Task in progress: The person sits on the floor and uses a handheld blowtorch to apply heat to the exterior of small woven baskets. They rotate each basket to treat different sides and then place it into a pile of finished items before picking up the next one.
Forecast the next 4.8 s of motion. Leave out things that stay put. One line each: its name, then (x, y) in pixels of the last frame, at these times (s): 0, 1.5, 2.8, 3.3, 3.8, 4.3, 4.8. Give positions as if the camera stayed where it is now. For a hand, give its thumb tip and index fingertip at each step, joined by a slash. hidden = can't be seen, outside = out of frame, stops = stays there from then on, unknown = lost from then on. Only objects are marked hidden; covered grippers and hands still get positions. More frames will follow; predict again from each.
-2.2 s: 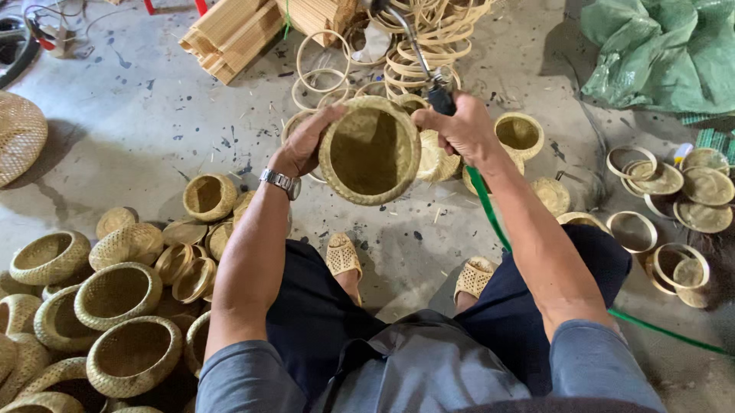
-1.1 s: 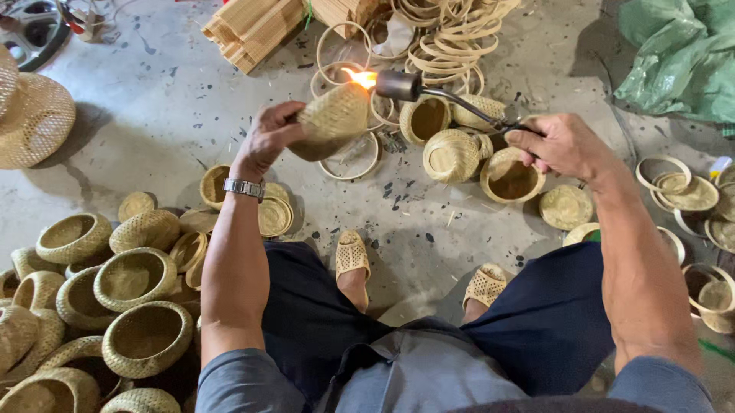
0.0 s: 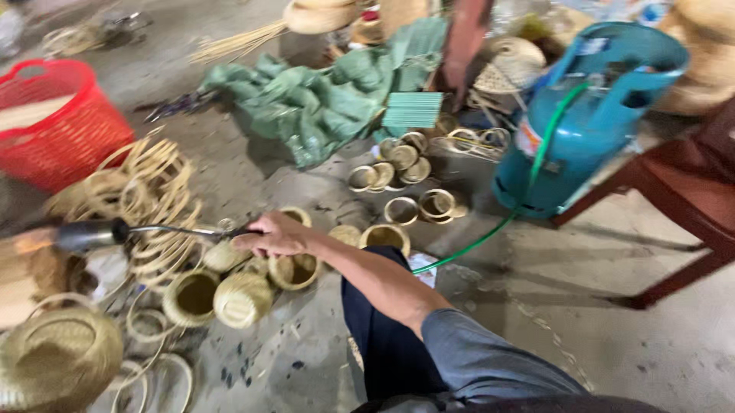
gas blowtorch with green hose: (167, 229) (220, 176) (203, 241) (196, 245) (183, 257) (163, 260) (175, 283)
small round woven basket: (57, 358) (75, 291) (62, 341) (39, 345) (53, 328) (20, 332) (8, 327)
left hand: outside/(24, 310) (63, 245)/(93, 223) outside outside outside/(2, 353) outside outside
right hand: (236, 245)/(256, 255) (280, 201)/(289, 203) (259, 230)/(279, 235) (256, 232)/(279, 238) (245, 239)/(259, 246) (231, 244)/(243, 250) (240, 259)/(244, 262)

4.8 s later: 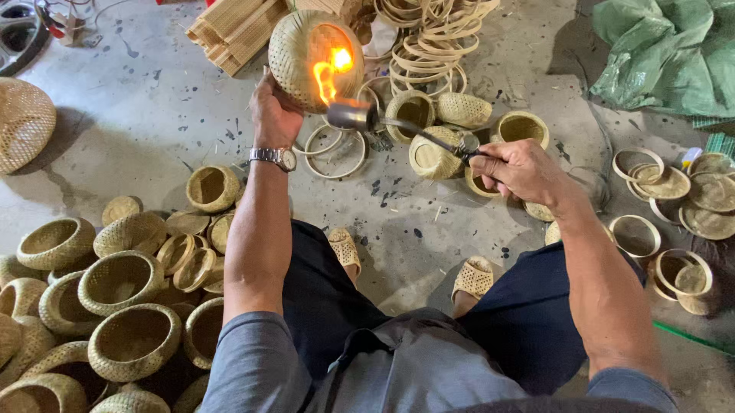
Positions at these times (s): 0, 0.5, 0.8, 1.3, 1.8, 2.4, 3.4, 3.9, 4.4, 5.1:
gas blowtorch with green hose: (419, 132) (451, 102) (453, 111) (449, 91) (470, 88) (437, 102) (440, 57) (443, 35) (432, 61) (433, 79)
small round woven basket: (316, 61) (329, 92) (307, 62) (318, 58) (341, 99) (331, 89) (347, 77) (406, 116) (390, 124) (342, 53)
left hand: (268, 69)/(281, 60) (279, 72)/(291, 70) (257, 70)/(276, 57) (270, 65)/(282, 56) (298, 78)/(312, 77) (295, 81)/(307, 67) (357, 127)/(366, 114) (438, 164)/(434, 135) (360, 110)/(361, 111) (359, 109)/(300, 42)
right hand: (478, 163)/(474, 167) (513, 137)/(511, 145) (511, 149)/(509, 165) (505, 130)/(503, 142) (522, 116)/(522, 130) (498, 130)/(498, 130) (485, 104)/(489, 118) (439, 113)/(457, 119) (469, 119)/(472, 117) (474, 121)/(482, 115)

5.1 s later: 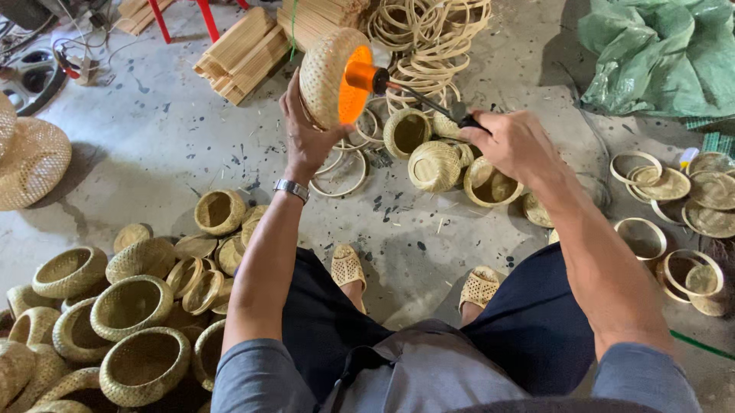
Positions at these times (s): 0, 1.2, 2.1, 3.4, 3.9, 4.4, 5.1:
gas blowtorch with green hose: (423, 99) (443, 74) (450, 108) hidden hidden hidden (579, 99)
small round woven basket: (336, 79) (413, 162) (327, 101) (96, 370) outside outside hidden
left hand: (354, 129)/(297, 71) (368, 137)/(378, 140) (277, 106)/(298, 95) (156, 365)/(130, 342) (164, 332)/(117, 329) (263, 307)/(250, 291) (330, 162)/(324, 138)
right hand: (463, 136)/(471, 130) (453, 139)/(467, 145) (499, 141)/(503, 161) unknown

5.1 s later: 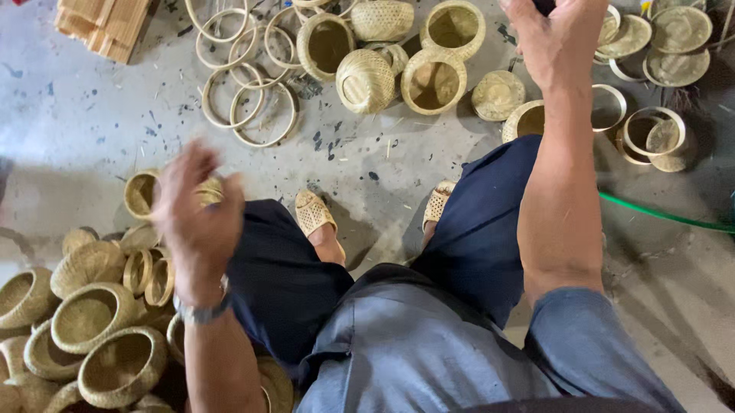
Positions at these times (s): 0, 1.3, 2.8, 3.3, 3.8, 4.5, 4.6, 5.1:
gas blowtorch with green hose: (544, 6) outside outside (316, 23) outside outside outside outside
small round woven basket: (434, 81) (421, 140) (158, 2) outside outside outside (176, 4) (176, 19)
left hand: (231, 174)/(209, 145) (420, 131)/(399, 113) (167, 64)/(146, 35) (117, 32)/(90, 10) (131, 26)/(113, 8) (143, 28)/(85, 2) (143, 37)/outside (161, 49)/outside
right hand: outside/(517, 2) (483, 41)/(502, 50) (480, 29)/(494, 20) (386, 66)/(394, 53) (353, 33)/(359, 10) (364, 28)/(375, 28) (377, 19)/(385, 26) (369, 21)/(369, 28)

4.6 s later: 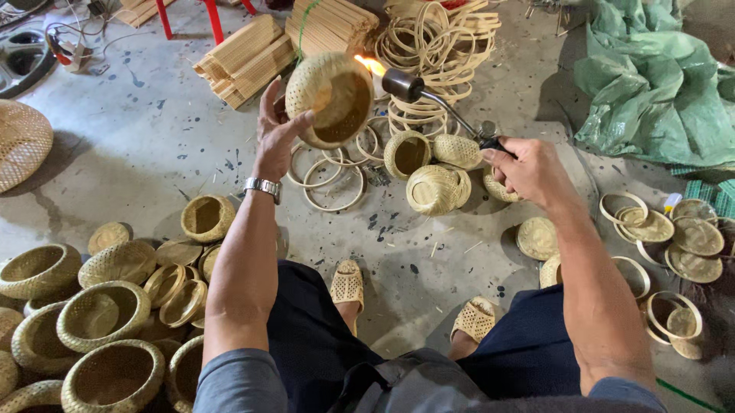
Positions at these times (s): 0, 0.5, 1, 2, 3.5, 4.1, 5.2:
gas blowtorch with green hose: (448, 110) (424, 112) (405, 129) (463, 62) (415, 110) (396, 129) (406, 123)
small round woven basket: (330, 100) (326, 109) (333, 93) (414, 151) (313, 104) (312, 92) (278, 73)
left hand: (310, 116)/(278, 81) (320, 127)/(279, 80) (327, 113)/(282, 76) (355, 129)/(361, 114) (304, 138)/(262, 81) (323, 137)/(263, 79) (263, 108)/(240, 91)
right hand: (485, 153)/(485, 158) (480, 153)/(474, 156) (440, 163)/(449, 158) (446, 139)/(464, 142) (471, 153)/(470, 151) (430, 163)/(434, 144) (454, 158)/(453, 156)

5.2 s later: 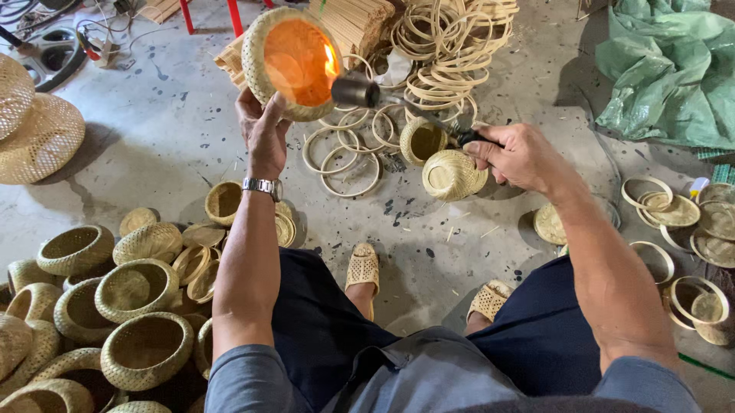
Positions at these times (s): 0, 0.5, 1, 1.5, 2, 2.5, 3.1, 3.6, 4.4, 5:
gas blowtorch with green hose: (419, 112) (437, 109) (438, 111) (443, 92) (455, 123) (481, 136) (497, 136) (437, 139) (444, 127) (434, 135)
small round woven basket: (293, 64) (298, 81) (311, 113) (348, 156) (418, 201) (435, 188) (380, 113) (312, 114) (300, 92) (314, 92)
left hand: (278, 99)/(256, 82) (260, 96)/(267, 95) (268, 103)/(275, 101) (316, 125)/(327, 124) (418, 155)/(422, 151) (455, 167)/(446, 154) (362, 111)/(357, 120) (277, 91)/(280, 105) (248, 80)/(268, 71) (260, 76)/(284, 71)
right hand: (469, 148)/(467, 145) (488, 146)/(485, 154) (495, 146)/(487, 152) (471, 146)/(478, 155) (468, 176)/(469, 190) (467, 188)/(472, 191) (529, 186)/(538, 201) (490, 174)/(491, 185) (483, 174)/(487, 192) (471, 180)/(472, 182)

